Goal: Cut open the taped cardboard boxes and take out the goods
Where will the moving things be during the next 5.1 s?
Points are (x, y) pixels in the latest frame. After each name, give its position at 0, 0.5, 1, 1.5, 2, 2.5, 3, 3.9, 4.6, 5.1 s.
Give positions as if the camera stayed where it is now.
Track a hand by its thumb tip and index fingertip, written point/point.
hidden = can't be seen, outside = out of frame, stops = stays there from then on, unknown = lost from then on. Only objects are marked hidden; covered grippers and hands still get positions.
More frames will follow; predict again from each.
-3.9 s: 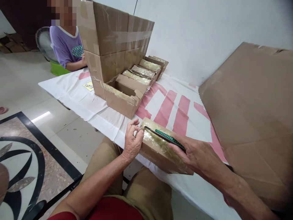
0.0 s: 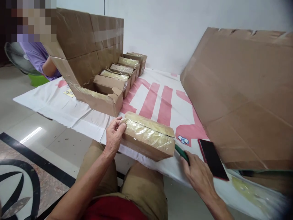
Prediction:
green utility knife: (182, 153) (180, 161) stops
white Super Meal snack pouch: hidden hidden hidden hidden (140, 138) (140, 138) (141, 136) (147, 121) (128, 120) (24, 102)
left hand: (124, 123)/(125, 125) (126, 122)/(127, 125) (125, 122)/(128, 125) (123, 124)/(126, 126) (113, 143)/(120, 141) (123, 141)/(127, 135) (126, 141)/(127, 119) (151, 138)/(142, 115) (97, 127)/(103, 104) (14, 106)/(23, 95)
right hand: (183, 157)/(182, 153) (148, 126)/(143, 123) (142, 124)/(136, 122) (140, 124)/(134, 120) (151, 110)/(150, 111) (152, 142)/(147, 136) (153, 135)/(151, 141) (169, 125)/(162, 119) (156, 124)/(159, 101) (72, 129)/(81, 115)

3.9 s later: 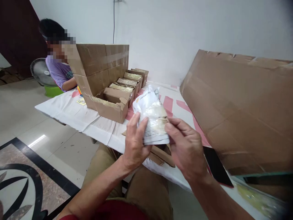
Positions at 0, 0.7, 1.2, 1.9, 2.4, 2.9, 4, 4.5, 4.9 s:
small taped cardboard box: (161, 154) (161, 154) (161, 154) (161, 154) (161, 154) (161, 154) (94, 115) (100, 113) (101, 113)
white Super Meal snack pouch: (151, 117) (141, 114) (83, 105) (107, 116) (106, 117) (106, 117) hidden hidden hidden
left hand: (154, 137)/(147, 117) (119, 122)/(119, 109) (67, 108)/(67, 102) (100, 114)/(98, 114) (97, 122)/(96, 117) (125, 144)/(124, 127) (80, 129)/(79, 125) (89, 129)/(84, 122) (88, 129)/(86, 123)
right hand: (167, 123)/(161, 120) (157, 120)/(159, 107) (101, 123)/(106, 115) (113, 122)/(116, 121) (113, 133)/(114, 128) (163, 186)/(161, 177) (110, 141)/(118, 128) (113, 140)/(118, 128) (114, 140)/(118, 128)

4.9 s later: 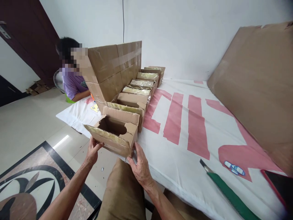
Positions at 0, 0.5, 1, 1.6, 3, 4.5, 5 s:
small taped cardboard box: (114, 131) (115, 130) (115, 129) (113, 126) (121, 118) stops
small taped cardboard box: hidden hidden hidden hidden (86, 113) (84, 116) (95, 157)
left hand: (102, 143)/(99, 135) (103, 142)/(101, 133) (105, 139)/(101, 131) (105, 136)/(101, 129) (112, 128)/(108, 121) (71, 113)/(69, 112) (76, 164)/(73, 158)
right hand: (131, 156)/(135, 142) (130, 156)/(134, 143) (129, 153)/(133, 140) (127, 150)/(130, 137) (133, 140)/(136, 131) (93, 137)/(97, 123) (126, 189)/(127, 165)

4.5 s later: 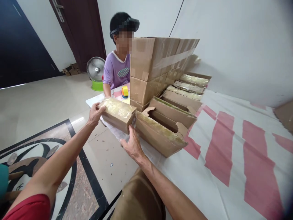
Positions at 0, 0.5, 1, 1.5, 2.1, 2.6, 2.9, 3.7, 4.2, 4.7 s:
green utility knife: outside outside outside outside outside outside outside (245, 217) outside outside
small taped cardboard box: (117, 114) (141, 183) outside outside outside outside outside outside outside outside
left hand: (105, 106)/(102, 104) (112, 177)/(104, 162) (194, 210)/(186, 183) outside/(196, 184) (235, 217)/(210, 170) (214, 214)/(211, 178) (213, 214)/(207, 176) (213, 217)/(209, 180) (210, 214)/(207, 181) (210, 213)/(207, 182)
right hand: (121, 139)/(127, 124) outside/(178, 209) outside outside outside unknown

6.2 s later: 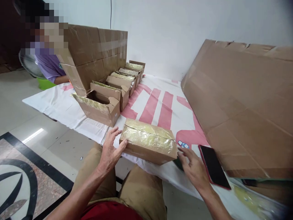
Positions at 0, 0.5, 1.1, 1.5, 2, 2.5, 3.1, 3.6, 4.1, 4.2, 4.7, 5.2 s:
small taped cardboard box: (149, 141) (147, 141) (145, 144) (149, 141) (150, 142) (150, 142) (148, 141) (148, 115) stops
purple tissue pack: hidden (145, 138) (145, 138) (145, 138) (141, 137) (139, 136) (165, 118) (151, 136) (132, 163) (131, 165) (134, 171) (101, 145)
left hand: (125, 139)/(122, 132) (123, 142)/(123, 138) (124, 144)/(123, 142) (125, 143)/(124, 141) (126, 144)/(124, 141) (126, 143)/(124, 141) (124, 138)/(125, 134) (127, 125)/(122, 110) (134, 177)/(126, 134) (132, 175)/(128, 137) (122, 169)/(129, 145) (93, 148)/(99, 135)
right hand: (178, 152)/(175, 148) (171, 156)/(172, 160) (153, 142)/(150, 132) (153, 138)/(149, 128) (144, 142)/(141, 135) (148, 136)/(148, 142) (174, 118)/(173, 120) unknown

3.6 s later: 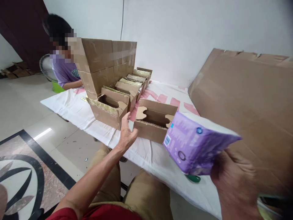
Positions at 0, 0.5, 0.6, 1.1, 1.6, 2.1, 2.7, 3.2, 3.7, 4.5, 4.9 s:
small taped cardboard box: (155, 121) (156, 122) (156, 122) (156, 122) (156, 122) (156, 122) (156, 122) (156, 122) (156, 122) (155, 123) (144, 139)
purple tissue pack: (160, 142) (142, 166) (140, 168) (142, 176) (110, 147) (100, 123) (102, 120) (108, 112) (111, 109) (115, 111) (115, 111)
left hand: (134, 129)/(131, 114) (142, 182)/(135, 138) (139, 180)/(136, 142) (131, 172)/(136, 150) (102, 150)/(108, 138) (95, 130)/(96, 123) (101, 127)/(98, 120) (106, 119)/(104, 115) (109, 117)/(105, 109) (142, 131)/(135, 114) (127, 140)/(126, 129)

